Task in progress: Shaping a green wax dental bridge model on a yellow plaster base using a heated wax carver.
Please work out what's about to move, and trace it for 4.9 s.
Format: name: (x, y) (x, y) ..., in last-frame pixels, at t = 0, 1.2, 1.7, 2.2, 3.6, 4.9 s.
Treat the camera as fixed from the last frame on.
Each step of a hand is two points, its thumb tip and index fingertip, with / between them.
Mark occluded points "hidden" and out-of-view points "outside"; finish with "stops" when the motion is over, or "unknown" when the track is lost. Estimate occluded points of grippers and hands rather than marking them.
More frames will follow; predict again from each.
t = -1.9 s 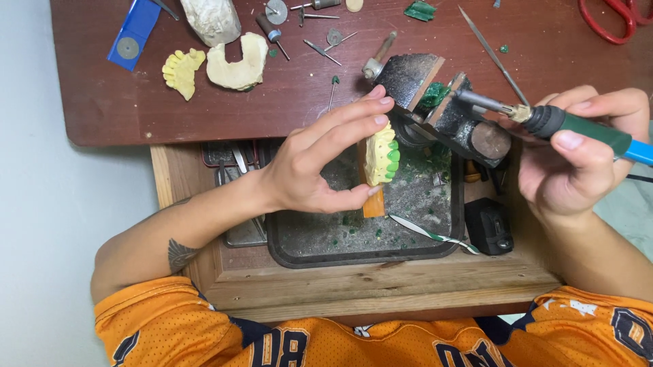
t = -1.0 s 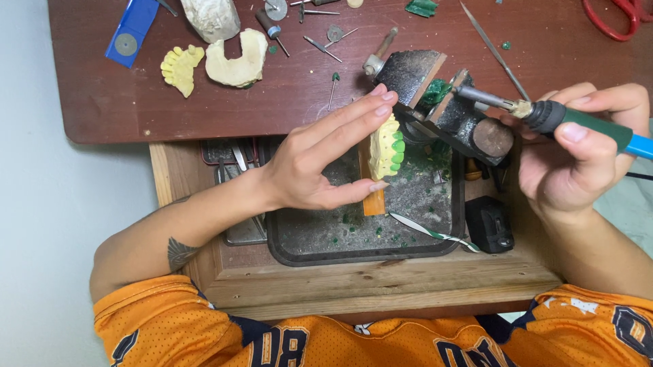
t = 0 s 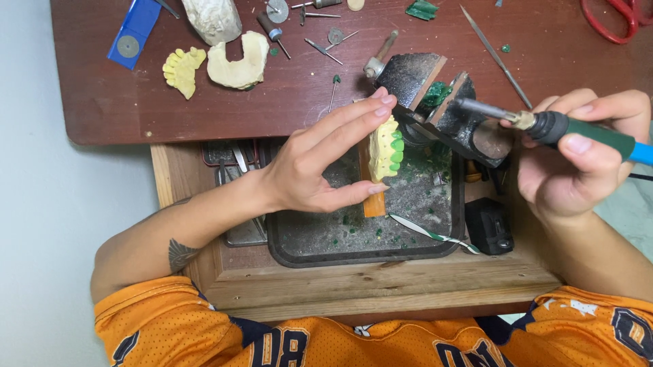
heated wax carver with green and blue handle: (559, 128) (521, 164) (523, 163) (521, 164) (533, 158) (556, 123)
left hand: (379, 184)/(385, 115) (379, 182)/(387, 114) (380, 182)/(386, 114) (378, 182)/(386, 113) (379, 180)/(386, 114) (374, 178)/(391, 130)
right hand: (572, 141)/(590, 114) (510, 179)/(537, 151) (511, 180)/(538, 152) (510, 179)/(537, 152) (528, 174)/(553, 144) (570, 131)/(592, 108)

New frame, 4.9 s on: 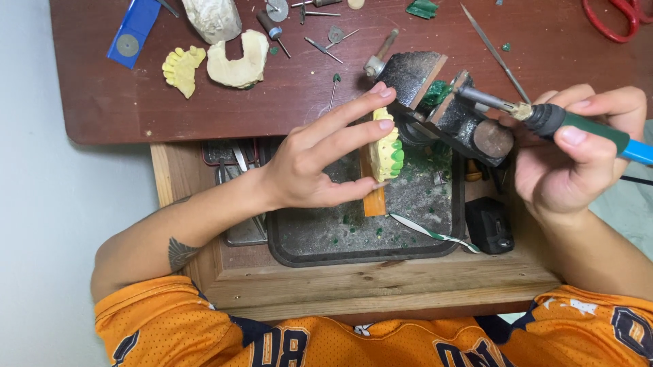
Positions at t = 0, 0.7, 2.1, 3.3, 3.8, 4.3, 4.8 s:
heated wax carver with green and blue handle: (556, 121) (555, 122) (522, 166) (521, 165) (521, 164) (520, 165) (539, 152)
left hand: (374, 177)/(390, 128) (375, 180)/(388, 117) (377, 179)/(389, 113) (376, 180)/(388, 112) (377, 179)/(388, 113) (377, 179)/(390, 113) (375, 175)/(390, 126)
right hand: (571, 130)/(592, 106) (572, 129)/(591, 107) (509, 180)/(537, 154) (510, 180)/(536, 152) (510, 179)/(536, 151) (508, 180)/(535, 152) (538, 170)/(562, 135)

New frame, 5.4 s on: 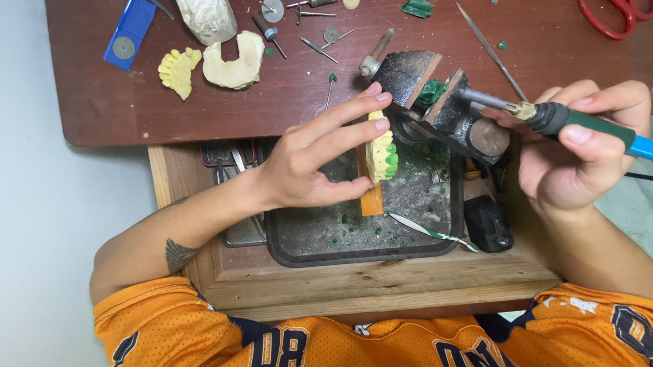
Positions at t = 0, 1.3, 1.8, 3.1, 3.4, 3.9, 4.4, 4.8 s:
heated wax carver with green and blue handle: (559, 121) (557, 119) (533, 156) (518, 168) stops
left hand: (370, 175)/(385, 127) (374, 183)/(381, 118) (373, 182)/(381, 115) stops
right hand: (573, 127)/(593, 104) (565, 124)/(585, 102) (530, 160)/(555, 133) (504, 180)/(533, 155) (504, 181)/(533, 154) (502, 180)/(531, 152) (502, 180)/(529, 153) (510, 180)/(537, 153)

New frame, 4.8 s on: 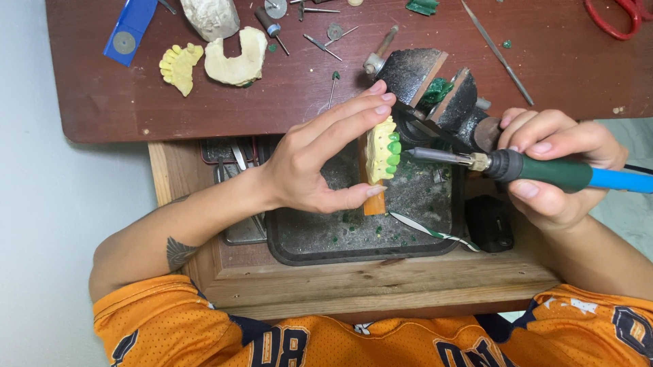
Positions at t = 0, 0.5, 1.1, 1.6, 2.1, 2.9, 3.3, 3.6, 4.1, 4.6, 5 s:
heated wax carver with green and blue handle: (525, 169) (562, 131) (551, 127) (550, 128) (554, 130) (526, 170) (524, 170) (523, 169) (526, 170) (557, 130) (551, 128)
right hand: (514, 182)/(543, 155) (575, 142)/(594, 117) (564, 137)/(587, 115) (563, 137)/(584, 116) (566, 140)/(587, 117) (515, 183)/(542, 157) (515, 184)/(541, 157) (512, 184)/(540, 158) (516, 183)/(543, 156) (570, 143)/(589, 119) (562, 139)/(585, 117)

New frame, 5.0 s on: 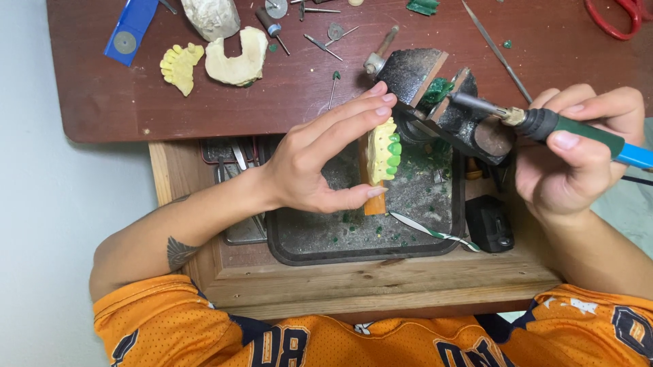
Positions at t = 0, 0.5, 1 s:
heated wax carver with green and blue handle: (550, 126) (551, 127) (543, 151)
right hand: (561, 137)/(584, 115) (565, 136)/(584, 115) (545, 164)/(570, 135)

